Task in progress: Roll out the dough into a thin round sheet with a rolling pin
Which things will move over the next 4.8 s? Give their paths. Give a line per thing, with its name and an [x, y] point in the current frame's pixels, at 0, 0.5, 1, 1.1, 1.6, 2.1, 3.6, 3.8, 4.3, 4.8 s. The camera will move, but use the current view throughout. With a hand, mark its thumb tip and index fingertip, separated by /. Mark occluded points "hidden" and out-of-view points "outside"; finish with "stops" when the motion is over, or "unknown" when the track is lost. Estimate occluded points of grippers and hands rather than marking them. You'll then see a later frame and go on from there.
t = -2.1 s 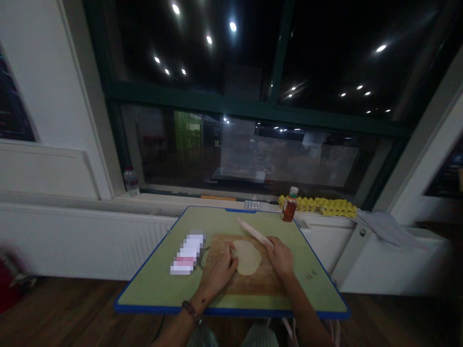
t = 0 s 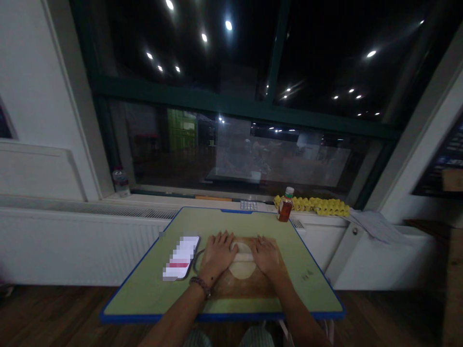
wooden rolling pin: [244, 257] [244, 267] [244, 258] [243, 262] [245, 262] [245, 263] [246, 268] [245, 273] [245, 271] [246, 276]
left hand: [235, 246]/[233, 236] [235, 260]/[235, 248] [235, 244]/[233, 232] [236, 248]/[235, 238] [236, 253]/[239, 241] [239, 246]/[236, 233] [241, 253]/[244, 239] [241, 264]/[246, 247] [242, 257]/[246, 243] [242, 266]/[247, 249]
right hand: [255, 247]/[253, 241] [259, 263]/[255, 250] [255, 247]/[255, 240] [256, 254]/[254, 246] [250, 241]/[250, 236] [248, 246]/[249, 237] [249, 254]/[245, 244] [249, 261]/[246, 251] [250, 259]/[244, 250] [249, 265]/[244, 252]

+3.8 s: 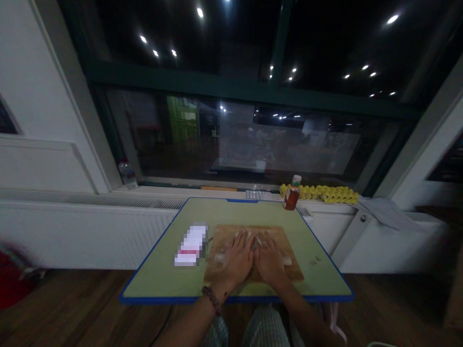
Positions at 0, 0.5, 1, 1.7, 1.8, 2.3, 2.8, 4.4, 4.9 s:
wooden rolling pin: [253, 259] [253, 257] [254, 261] [251, 246] [252, 246] [252, 251] stops
left hand: [249, 250]/[254, 235] [249, 245]/[253, 231] [250, 252]/[254, 237] [249, 227]/[241, 218] [249, 229]/[241, 220] [250, 235]/[248, 225] [246, 235]/[247, 225] [249, 245]/[252, 232] [248, 241]/[252, 230]
right hand: [257, 248]/[253, 238] [257, 246]/[251, 238] [257, 252]/[252, 240] [254, 227]/[257, 222] [254, 229]/[255, 223] [256, 235]/[254, 227] [255, 236]/[250, 230] [256, 245]/[251, 234] [255, 241]/[252, 232]

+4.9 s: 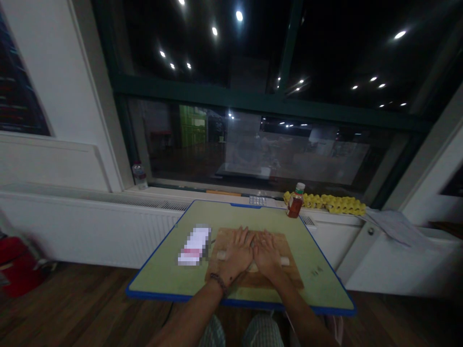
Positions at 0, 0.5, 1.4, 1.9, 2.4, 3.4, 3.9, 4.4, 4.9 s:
wooden rolling pin: [253, 258] [253, 257] [253, 264] [253, 266] [252, 268] [253, 266] [251, 251] [252, 262] [246, 255]
left hand: [249, 246]/[253, 235] [250, 246]/[253, 235] [250, 252]/[254, 239] [250, 255]/[255, 241] [250, 262]/[255, 247] [249, 255]/[255, 242] [247, 232]/[248, 224] [250, 251]/[252, 241] [227, 240]/[226, 227]
right hand: [256, 246]/[253, 237] [255, 246]/[252, 238] [256, 252]/[252, 242] [257, 255]/[252, 244] [258, 262]/[252, 248] [256, 255]/[251, 244] [253, 233]/[254, 227] [256, 250]/[253, 239] [261, 257]/[255, 248]

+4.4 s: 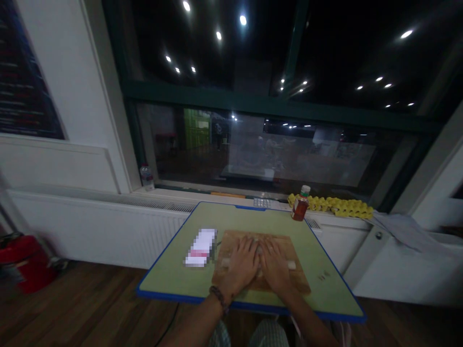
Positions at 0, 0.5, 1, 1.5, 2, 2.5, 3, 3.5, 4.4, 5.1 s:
wooden rolling pin: [258, 264] [252, 257] [273, 230] [270, 232] [268, 233] [268, 235] [264, 238] [267, 236] [272, 228] [272, 231]
flat round dough sheet: [258, 259] [258, 259] [258, 259] [256, 256] [256, 255] [260, 262] [261, 264] [262, 265] [253, 246] [251, 247]
left hand: [256, 252]/[258, 243] [233, 242]/[232, 228] [248, 249]/[245, 236] [253, 253]/[246, 237] [251, 254]/[246, 237] [247, 252]/[241, 227] [251, 253]/[251, 237] [254, 249]/[256, 247] [250, 258]/[254, 258] [244, 261]/[252, 258]
right hand: [262, 252]/[258, 241] [267, 259]/[261, 249] [278, 239]/[277, 233] [276, 242]/[277, 237] [275, 243]/[277, 238] [274, 243]/[276, 238] [271, 245]/[274, 240] [272, 243]/[274, 238] [278, 239]/[279, 234] [277, 241]/[278, 235]

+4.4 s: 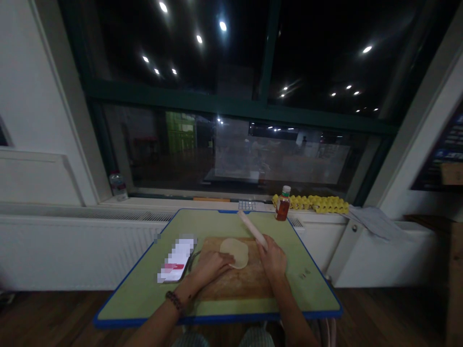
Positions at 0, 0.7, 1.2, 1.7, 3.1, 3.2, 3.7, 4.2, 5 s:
wooden rolling pin: [255, 232] [255, 236] [254, 236] [242, 247] [241, 250] stops
left hand: [232, 266]/[236, 267] [226, 270]/[234, 266] [233, 273]/[235, 271] [234, 274]/[236, 271] [233, 293]/[236, 279] [233, 295]/[236, 279] [238, 293]/[242, 274] [239, 290]/[242, 275] [247, 286]/[248, 269]
right hand: [261, 243]/[262, 238] [260, 245]/[261, 239] [260, 245]/[260, 240] [250, 254]/[248, 245] [249, 257]/[247, 245] stops

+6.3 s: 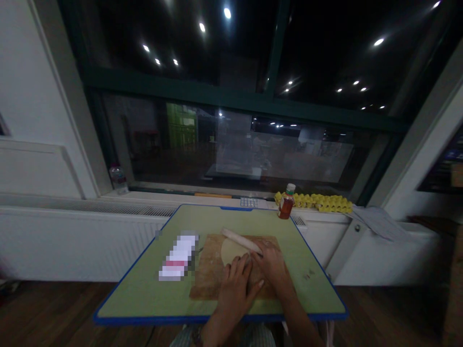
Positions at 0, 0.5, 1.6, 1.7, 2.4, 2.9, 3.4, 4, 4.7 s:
wooden rolling pin: [247, 243] [241, 250] [239, 246] [239, 249] [239, 256] [239, 252] [239, 264] stops
left hand: [258, 282]/[253, 262] [255, 283]/[253, 263] [225, 232]/[224, 226] [227, 236]/[226, 230] [226, 263]/[229, 250] [231, 237]/[228, 230] [230, 252]/[233, 241] stops
right hand: [255, 251]/[253, 242] [251, 255]/[246, 246] [251, 237]/[246, 232] [251, 240]/[246, 234] [257, 255]/[252, 246] [245, 234]/[244, 229] [248, 254]/[244, 243] stops

